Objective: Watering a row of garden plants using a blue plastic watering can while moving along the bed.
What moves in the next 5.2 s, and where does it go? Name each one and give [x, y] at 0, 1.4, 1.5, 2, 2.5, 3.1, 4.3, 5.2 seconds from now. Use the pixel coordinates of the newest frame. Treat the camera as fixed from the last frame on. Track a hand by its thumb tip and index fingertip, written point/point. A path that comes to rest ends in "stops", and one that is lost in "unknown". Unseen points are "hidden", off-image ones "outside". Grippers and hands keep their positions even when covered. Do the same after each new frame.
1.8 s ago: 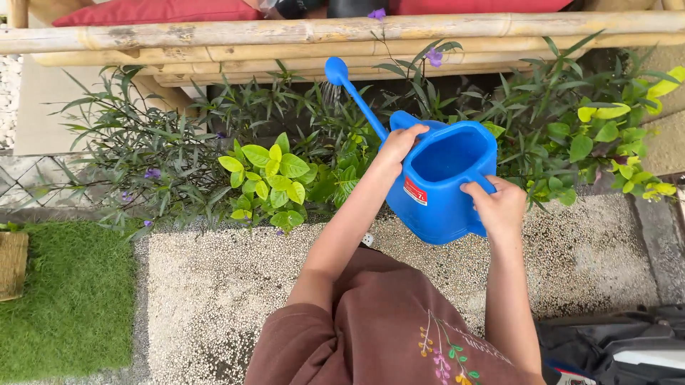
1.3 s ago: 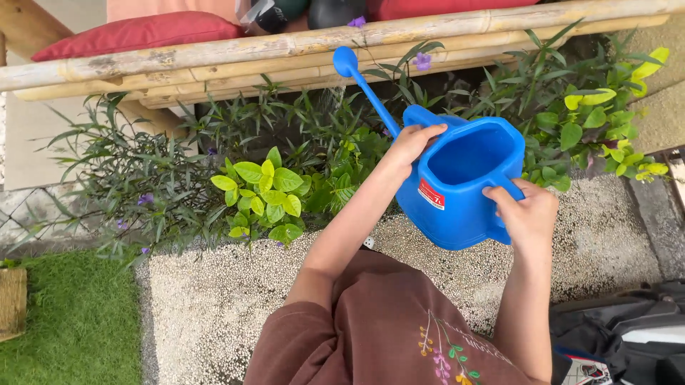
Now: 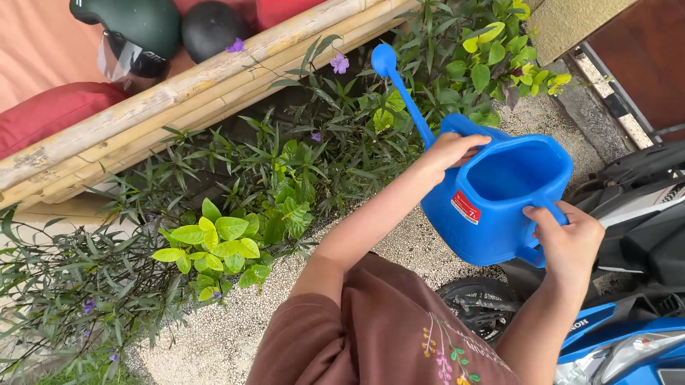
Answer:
blue plastic watering can: [497, 197] [436, 182] [454, 182] [526, 188] [508, 205] [411, 247] [460, 247] [507, 265]
left hand: [492, 139]/[490, 145] [413, 141]/[409, 148] [436, 140]/[424, 147] [508, 143]/[496, 147] [492, 162]/[464, 167] [368, 217]/[367, 215] [439, 207]/[420, 199] [507, 218]/[484, 217]
right hand: [532, 210]/[544, 235] [460, 191]/[468, 202] [480, 190]/[489, 201] [557, 196]/[564, 208] [536, 206]/[550, 221] [439, 244]/[456, 258] [488, 253]/[494, 263] [545, 279]/[545, 286]

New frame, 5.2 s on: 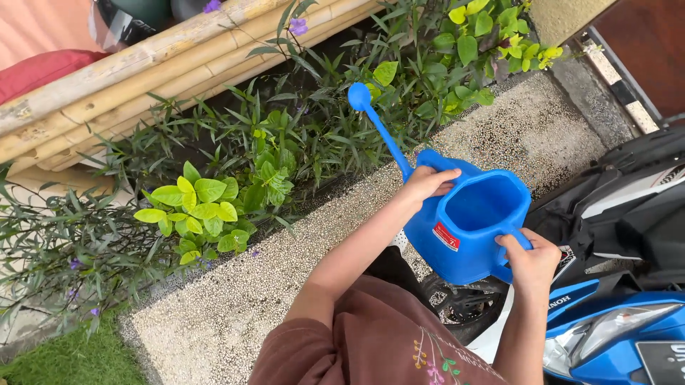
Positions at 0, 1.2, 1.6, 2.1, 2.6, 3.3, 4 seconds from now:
blue plastic watering can: [469, 222] [585, 194] [589, 189] [558, 169] [518, 146] [549, 97] [588, 54]
left hand: [465, 170]/[449, 176] [602, 140]/[574, 148] [605, 136]/[578, 146] [552, 120]/[528, 129] [499, 101]/[483, 112] [543, 45]/[520, 60] outside/[560, 21]
right hand: [507, 237]/[506, 244] [618, 212]/[616, 222] [623, 205]/[622, 214] [592, 180]/[600, 194] [546, 153]/[560, 165] [576, 101]/[586, 113] [617, 64]/[624, 76]

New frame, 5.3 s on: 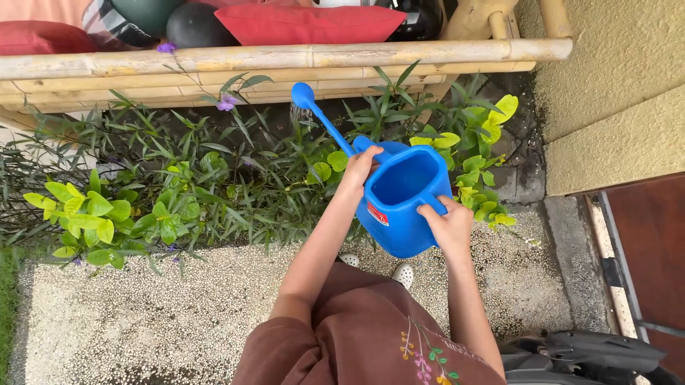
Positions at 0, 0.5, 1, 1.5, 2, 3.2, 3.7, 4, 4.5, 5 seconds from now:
blue plastic watering can: [405, 197] [498, 206] [584, 232] [619, 252] [640, 245] [536, 208] [565, 208] [617, 217] [616, 219] [543, 197]
left hand: [388, 150]/[379, 158] [492, 150]/[475, 158] [592, 172]/[571, 178] [631, 193]/[604, 196] [656, 185]/[618, 187] [513, 156]/[491, 160] [552, 153]/[526, 157] [614, 156]/[586, 161] [617, 160]/[593, 165] [522, 140]/[498, 146]
right hand: [425, 206]/[434, 220] [522, 216]/[531, 233] [615, 244]/[623, 266] [652, 265]/[660, 287] [674, 261]/[678, 279] [567, 210]/[582, 230] [598, 212]/[611, 233] [648, 227]/[659, 248] [647, 227]/[654, 245] [577, 199]/[591, 221]

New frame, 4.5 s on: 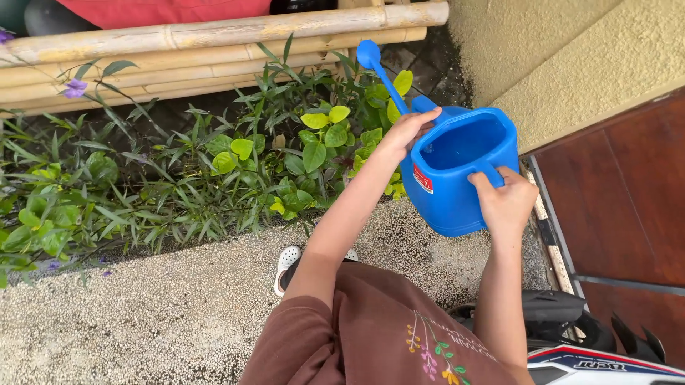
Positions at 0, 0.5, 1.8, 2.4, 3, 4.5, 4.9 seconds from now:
blue plastic watering can: [458, 169] [387, 154] [438, 202] [471, 226] [428, 245] [397, 302] [419, 314]
left hand: [448, 109]/[442, 119] [357, 98]/[356, 110] [422, 144]/[415, 154] [464, 171]/[449, 174] [410, 196]/[411, 195] [396, 242]/[395, 242] [416, 254]/[416, 254]
right hand: [482, 172]/[487, 190] [409, 152]/[418, 171] [464, 200]/[473, 221] [503, 228]/[509, 249] [455, 256]/[473, 276] [425, 321]/[425, 349] [445, 332]/[445, 349]

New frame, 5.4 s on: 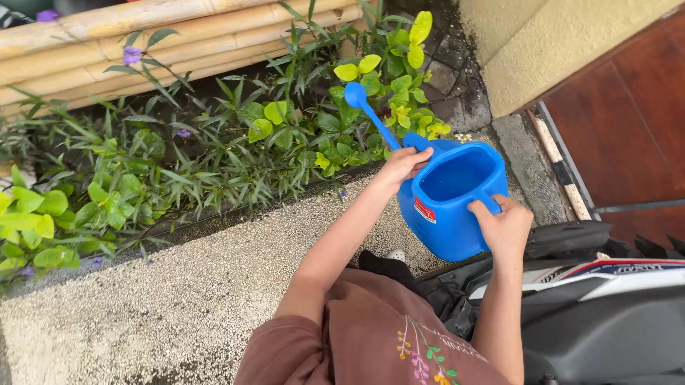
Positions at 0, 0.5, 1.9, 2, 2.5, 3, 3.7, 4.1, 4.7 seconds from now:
blue plastic watering can: [452, 198] [423, 190] [489, 227] [490, 227] [513, 245] [492, 231] [414, 207] [398, 200] [444, 155]
left hand: [434, 150]/[430, 155] [403, 145]/[393, 147] [487, 180]/[479, 180] [491, 181]/[483, 179] [520, 199]/[509, 195] [492, 185]/[483, 184] [392, 164]/[386, 166] [371, 157]/[369, 159] [409, 118]/[404, 127]
right hand: [481, 202]/[487, 216] [449, 197]/[454, 210] [518, 240]/[518, 253] [519, 242]/[520, 255] [540, 266]/[538, 278] [520, 248]/[522, 262] [439, 208]/[450, 223] [421, 199]/[432, 214] [467, 148]/[477, 161]

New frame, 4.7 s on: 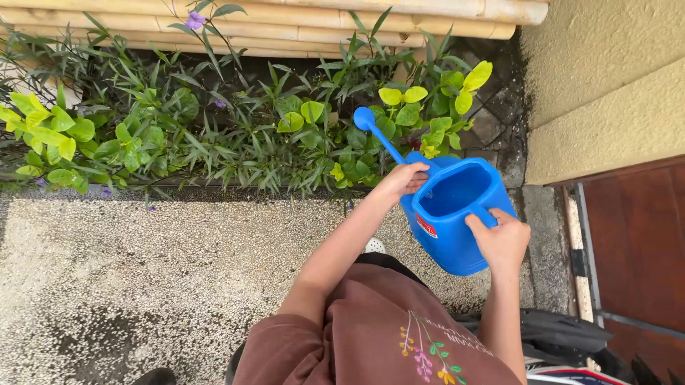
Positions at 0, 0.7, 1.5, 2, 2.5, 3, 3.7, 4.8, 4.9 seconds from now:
blue plastic watering can: [456, 213] [443, 146] [457, 131] [284, 183] [82, 293] outside outside outside outside
left hand: [434, 165]/[428, 170] [402, 129]/[399, 131] [423, 116]/[422, 132] [267, 169]/[265, 180] [43, 290]/[63, 292] outside outside outside outside
right hand: [480, 216]/[486, 232] [459, 137]/[467, 136] [481, 154]/[491, 151] [338, 180]/[342, 178] [94, 270]/[135, 251] outside outside outside outside

